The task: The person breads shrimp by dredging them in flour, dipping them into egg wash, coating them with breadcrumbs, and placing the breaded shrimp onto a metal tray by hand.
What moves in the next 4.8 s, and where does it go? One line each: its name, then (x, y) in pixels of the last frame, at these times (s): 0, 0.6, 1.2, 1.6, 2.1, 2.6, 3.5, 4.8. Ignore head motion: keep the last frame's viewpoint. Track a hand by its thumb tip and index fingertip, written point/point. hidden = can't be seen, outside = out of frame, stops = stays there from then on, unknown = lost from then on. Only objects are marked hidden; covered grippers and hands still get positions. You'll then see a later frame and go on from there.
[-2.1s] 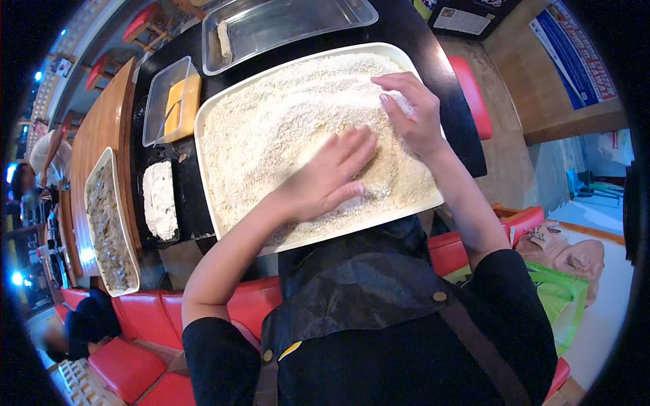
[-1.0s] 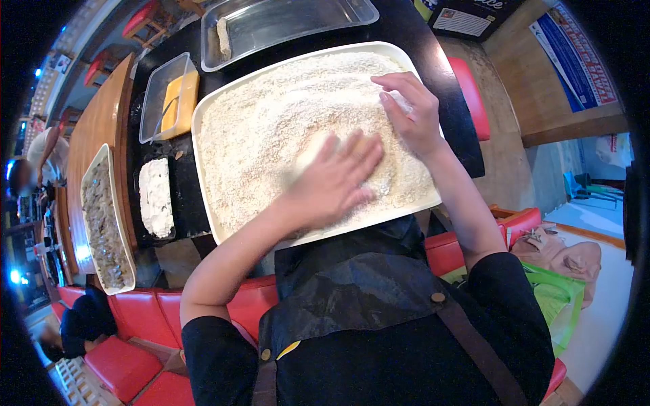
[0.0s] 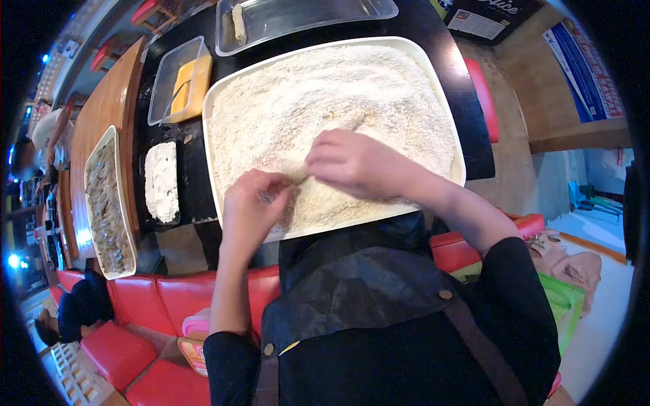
breaded shrimp: (347, 130) (346, 127) (335, 139) (302, 54) outside (249, 9) (247, 3) (242, 16)
left hand: (288, 189)/(282, 182) (293, 186)/(286, 182) (298, 173)/(296, 164) (346, 80)/(341, 71) outside (262, 26)/(257, 26) (264, 11)/(250, 0) (88, 225)/(86, 218)
right hand: (321, 180)/(314, 171) (309, 176)/(302, 170) (373, 79)/(361, 50) (398, 70)/(403, 49) (422, 61)/(422, 43) (422, 59)/(420, 42) (422, 59)/(421, 44) (444, 52)/(444, 44)

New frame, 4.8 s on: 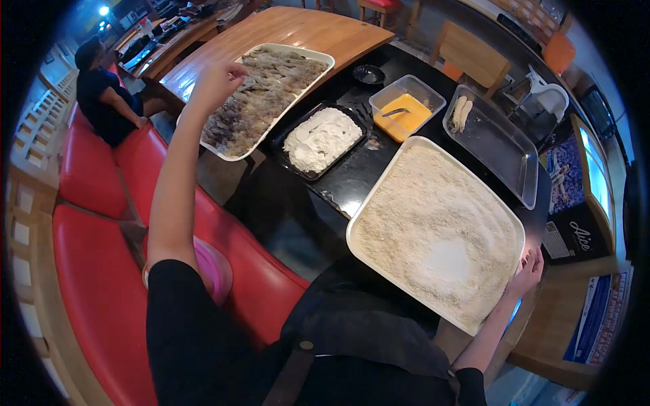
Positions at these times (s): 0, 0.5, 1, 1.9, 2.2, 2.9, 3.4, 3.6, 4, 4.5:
pair of raw shrimp: hidden hidden hidden (242, 76) (216, 63) (310, 58) (326, 147) (327, 146) (329, 122) (314, 140)
left hand: (240, 79)/(245, 73) (243, 86)/(245, 82) (232, 67)/(230, 67) (243, 70)/(243, 64) (213, 43)/(212, 41) (294, 16)/(299, 15) (298, 161)/(302, 158) (300, 162)/(304, 158) (317, 104)/(319, 97) (330, 116)/(331, 114)

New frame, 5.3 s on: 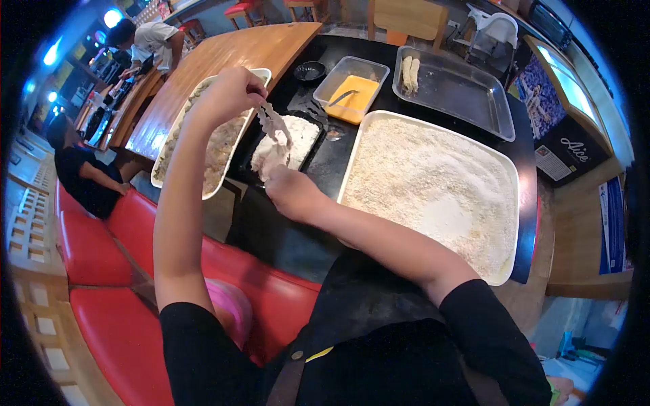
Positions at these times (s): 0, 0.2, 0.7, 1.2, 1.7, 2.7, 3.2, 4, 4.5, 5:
pair of raw shrimp: (272, 122) (277, 119) (303, 149) (290, 130) (299, 163) (292, 113) (351, 39) (352, 92) (362, 94) (373, 70)
black tray of flour: (285, 148) (287, 148) (301, 154) (307, 159) stops
left hand: (258, 101)/(261, 94) (264, 102)/(264, 95) (296, 179)/(301, 174) (271, 105)/(274, 97) (301, 140)/(301, 134) (275, 91)/(275, 85) (337, 9)/(337, 4) (348, 72)/(350, 69) (369, 85)/(371, 81) (368, 50)/(369, 44)
right hand: (277, 196)/(277, 193) (275, 193)/(275, 192) (326, 195)/(325, 193) (406, 198)/(405, 183) (490, 201)/(491, 191) (515, 185)/(515, 173) (521, 187)/(521, 177) (521, 187)/(521, 177) (490, 182)/(497, 163) (407, 174)/(400, 147)

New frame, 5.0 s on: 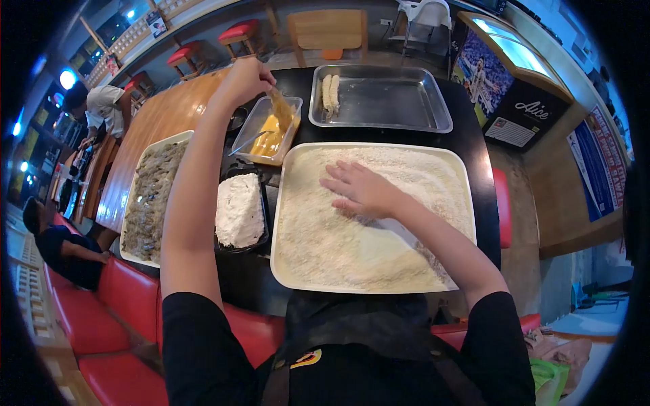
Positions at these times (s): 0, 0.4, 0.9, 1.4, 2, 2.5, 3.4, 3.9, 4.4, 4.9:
pair of raw shrimp: (280, 108) (277, 112) (272, 118) (261, 106) (248, 91) (250, 89) (317, 124) (364, 219) hidden hidden
left hand: (270, 90)/(271, 83) (275, 146)/(280, 140) (257, 92)/(258, 85) (275, 150)/(275, 142) (233, 64)/(233, 57) (235, 57)/(237, 51) (311, 88)/(315, 79) (338, 185)/(338, 179) stops
right hand: (333, 205)/(322, 178) (335, 264)/(324, 222) (328, 246)/(332, 205) unknown

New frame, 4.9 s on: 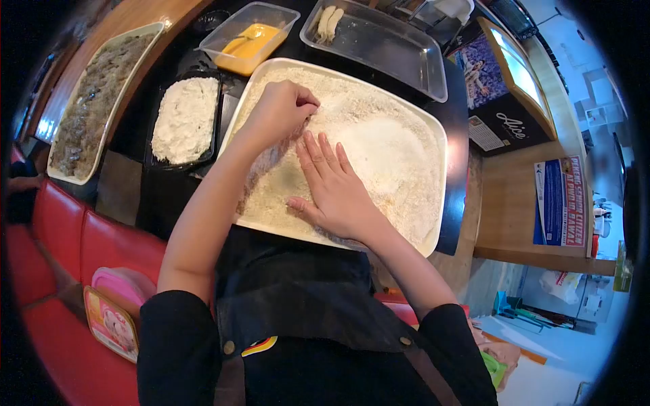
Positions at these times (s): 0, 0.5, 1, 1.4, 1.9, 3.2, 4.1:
pair of raw shrimp: hidden hidden (365, 101) (341, 127) (360, 137) (369, 155) (357, 131)
left hand: (312, 109)/(312, 103) (316, 110)/(315, 106) (390, 64)/(385, 59) (404, 156)/(402, 148) (318, 193)/(305, 130) (364, 153)/(374, 144) (373, 104)/(366, 94)
right hand: (290, 195)/(305, 140) (303, 195)/(319, 145) (411, 162)/(412, 142) (401, 191)/(408, 178) (352, 198)/(370, 166) (375, 163)/(380, 152) (334, 166)/(370, 115)

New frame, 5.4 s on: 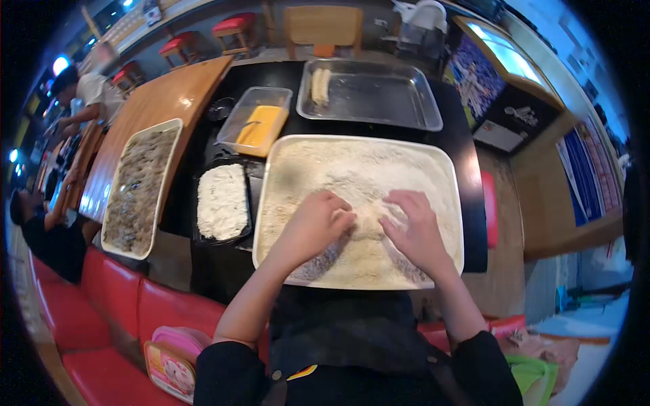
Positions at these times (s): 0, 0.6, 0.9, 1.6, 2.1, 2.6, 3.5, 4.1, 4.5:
left hand: (352, 221)/(348, 213) (344, 220)/(341, 210) (346, 222)/(343, 211) (342, 227)/(341, 214) (342, 227)/(344, 212) (342, 230)/(346, 214) (341, 235)/(347, 220) (340, 213)/(343, 202) (338, 219)/(347, 211)

